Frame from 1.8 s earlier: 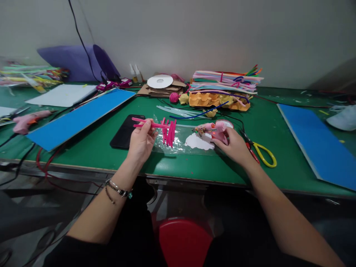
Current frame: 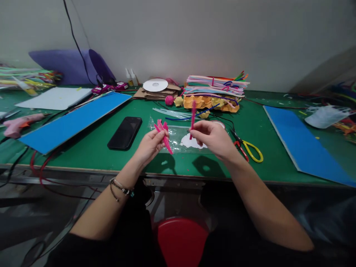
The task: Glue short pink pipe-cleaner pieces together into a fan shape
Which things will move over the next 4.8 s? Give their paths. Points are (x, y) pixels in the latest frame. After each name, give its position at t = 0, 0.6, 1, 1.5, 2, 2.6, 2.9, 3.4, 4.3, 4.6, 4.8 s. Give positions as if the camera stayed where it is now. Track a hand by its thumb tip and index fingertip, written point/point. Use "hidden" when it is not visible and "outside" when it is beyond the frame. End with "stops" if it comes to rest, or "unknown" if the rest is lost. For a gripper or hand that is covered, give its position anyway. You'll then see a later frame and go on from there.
fan of pink pipe-cleaner pieces: (165, 138) (183, 150) (183, 151) (184, 153) (183, 150) (177, 140) stops
short pink pipe-cleaner piece: (192, 122) (189, 147) (189, 149) (188, 151) (185, 147) hidden hidden hidden hidden hidden hidden
left hand: (168, 130)/(167, 134) (188, 147)/(185, 146) (188, 149)/(189, 147) (191, 151)/(191, 148) (188, 147)/(185, 145) (179, 135)/(176, 135) (178, 134)/(174, 135) (179, 134)/(176, 135) stops
right hand: (189, 131)/(190, 135) (187, 154)/(193, 158) (187, 156)/(192, 160) (187, 157)/(193, 162) (191, 150)/(198, 155) (188, 155)/(191, 153) (190, 153)/(192, 152) (193, 151)/(190, 150) stops

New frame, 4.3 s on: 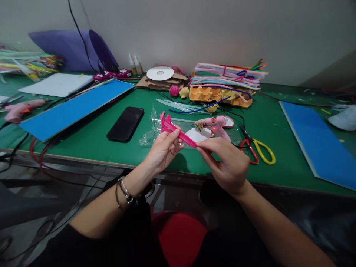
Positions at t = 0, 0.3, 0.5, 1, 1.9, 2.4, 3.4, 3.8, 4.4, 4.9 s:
left hand: (181, 128)/(179, 130) (181, 129)/(180, 129) (182, 130)/(181, 130) (182, 132)/(182, 131) (182, 131)/(181, 130) (183, 132)/(182, 132) (192, 136)/(190, 141) stops

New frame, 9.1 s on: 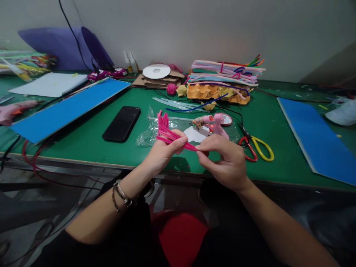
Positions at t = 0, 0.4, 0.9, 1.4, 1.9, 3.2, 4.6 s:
right hand: (198, 150)/(197, 155) (194, 149)/(195, 150) (196, 148)/(196, 150) (197, 148)/(197, 150) (197, 149)/(197, 153) (194, 149)/(192, 151) (199, 145)/(196, 147)

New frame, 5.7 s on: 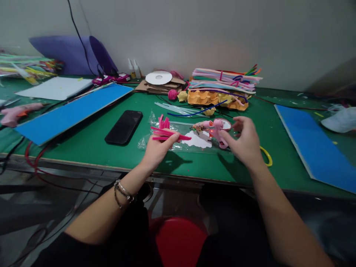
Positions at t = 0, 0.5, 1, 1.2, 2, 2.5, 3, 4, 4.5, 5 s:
pink hot glue gun: (214, 128) (226, 119) (234, 125) (232, 124) (229, 125) (228, 125) (228, 125) (214, 130) stops
fan of pink pipe-cleaner pieces: (170, 136) (174, 138) (170, 138) (170, 138) (170, 139) (170, 138) (170, 138) (161, 133) (157, 129) (150, 124)
left hand: (179, 133)/(180, 138) (182, 138)/(182, 142) (181, 136)/(181, 137) (181, 137)/(181, 137) (181, 137)/(181, 138) (181, 137)/(181, 138) (181, 137)/(180, 138) (173, 130)/(172, 130) (167, 125)/(166, 126) (161, 119)/(159, 121)
right hand: (221, 131)/(228, 123) (220, 131)/(221, 125) (222, 134)/(236, 138) (223, 136)/(233, 138) (223, 138)/(228, 138) (223, 139)/(229, 138) (224, 139)/(231, 140) (210, 136)/(212, 128) (209, 132)/(209, 130) (226, 126)/(227, 119)

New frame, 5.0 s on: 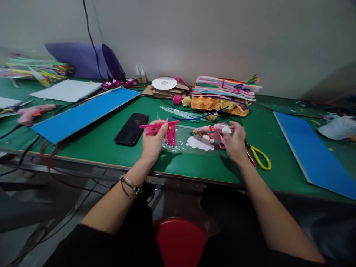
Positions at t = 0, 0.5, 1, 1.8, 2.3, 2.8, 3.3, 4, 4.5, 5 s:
fan of pink pipe-cleaner pieces: (159, 127) (154, 124) (151, 123) (151, 124) (152, 124) (177, 136) (189, 147) stops
short pink pipe-cleaner piece: hidden hidden hidden (177, 133) (180, 151) (207, 130) (198, 143) (197, 145) stops
left hand: (169, 123)/(166, 124) (163, 121)/(162, 122) (159, 120)/(159, 120) (160, 121)/(159, 121) (162, 123)/(161, 122) (184, 135)/(178, 144) (196, 150)/(192, 153) (197, 152)/(193, 155) stops
right hand: (228, 131)/(229, 124) (169, 142)/(163, 142) (166, 129)/(168, 127) (181, 131)/(178, 131) (178, 149)/(181, 151) (205, 126)/(204, 130) (196, 140)/(196, 144) (195, 142)/(195, 146) stops

